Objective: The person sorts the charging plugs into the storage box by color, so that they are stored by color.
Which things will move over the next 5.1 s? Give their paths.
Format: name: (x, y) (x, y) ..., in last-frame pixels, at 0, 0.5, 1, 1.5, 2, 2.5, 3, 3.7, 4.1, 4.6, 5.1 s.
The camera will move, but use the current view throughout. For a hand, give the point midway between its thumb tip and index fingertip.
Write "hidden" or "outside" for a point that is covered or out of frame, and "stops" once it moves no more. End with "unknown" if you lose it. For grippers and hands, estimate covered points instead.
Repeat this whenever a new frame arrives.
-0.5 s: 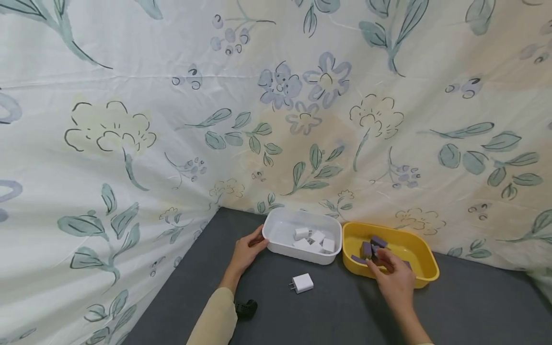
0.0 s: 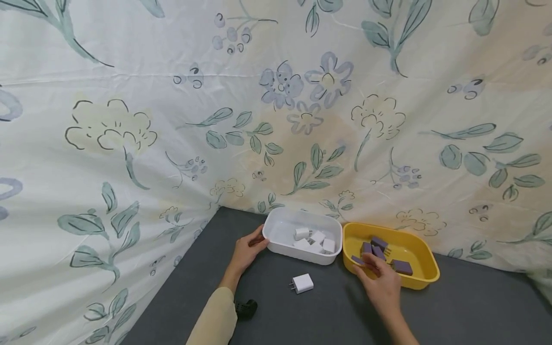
white charging plug: (303, 283) (303, 283) (303, 283) (303, 283) (303, 281) (303, 282) (302, 274) (315, 253) (314, 246) (310, 241) (306, 234)
right hand: (361, 262) (340, 266) (317, 274) (309, 278) (305, 283) (304, 283) (305, 276) (316, 255) (316, 246) (312, 240) (309, 234)

